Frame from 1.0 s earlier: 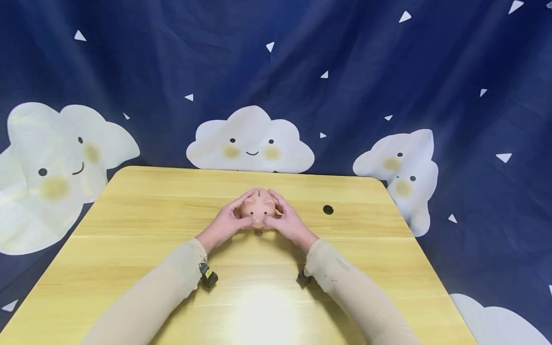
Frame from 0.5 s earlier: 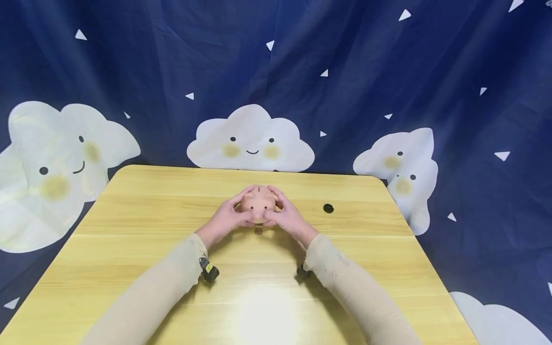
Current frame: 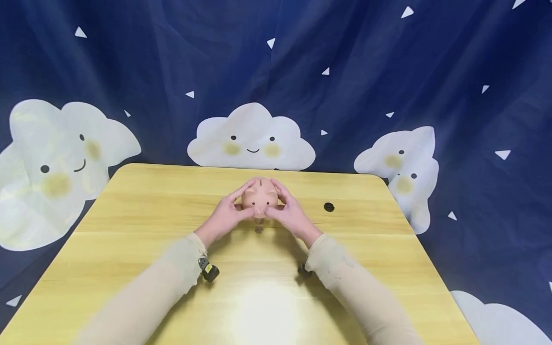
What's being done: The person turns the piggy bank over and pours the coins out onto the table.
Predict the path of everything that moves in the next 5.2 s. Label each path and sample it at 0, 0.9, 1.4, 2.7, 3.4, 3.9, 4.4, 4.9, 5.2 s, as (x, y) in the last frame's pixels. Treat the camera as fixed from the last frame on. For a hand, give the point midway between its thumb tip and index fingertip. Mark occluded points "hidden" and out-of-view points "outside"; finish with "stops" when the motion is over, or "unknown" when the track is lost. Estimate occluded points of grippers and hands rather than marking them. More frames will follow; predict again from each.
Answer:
pink piggy bank: (260, 198) (261, 171) (258, 203) (259, 203) (260, 193) (260, 202) (259, 198) (260, 202) (259, 204)
left hand: (255, 192) (256, 174) (253, 200) (254, 199) (255, 187) (254, 200) (255, 189) (255, 200) (255, 202)
right hand: (266, 191) (267, 172) (263, 199) (264, 198) (266, 186) (265, 200) (265, 189) (266, 199) (264, 201)

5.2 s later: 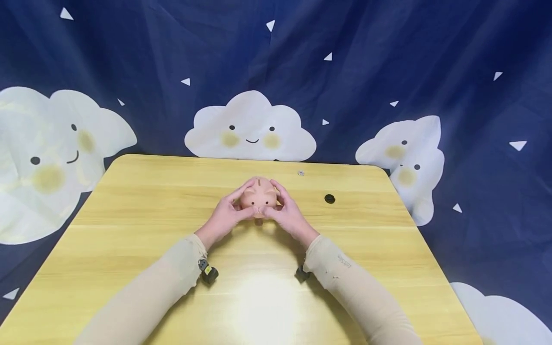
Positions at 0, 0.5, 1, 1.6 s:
pink piggy bank: (259, 197) (259, 170) (245, 163) (236, 174)
left hand: (254, 195) (254, 162) (239, 153) (230, 168)
right hand: (264, 194) (266, 163) (250, 155) (239, 168)

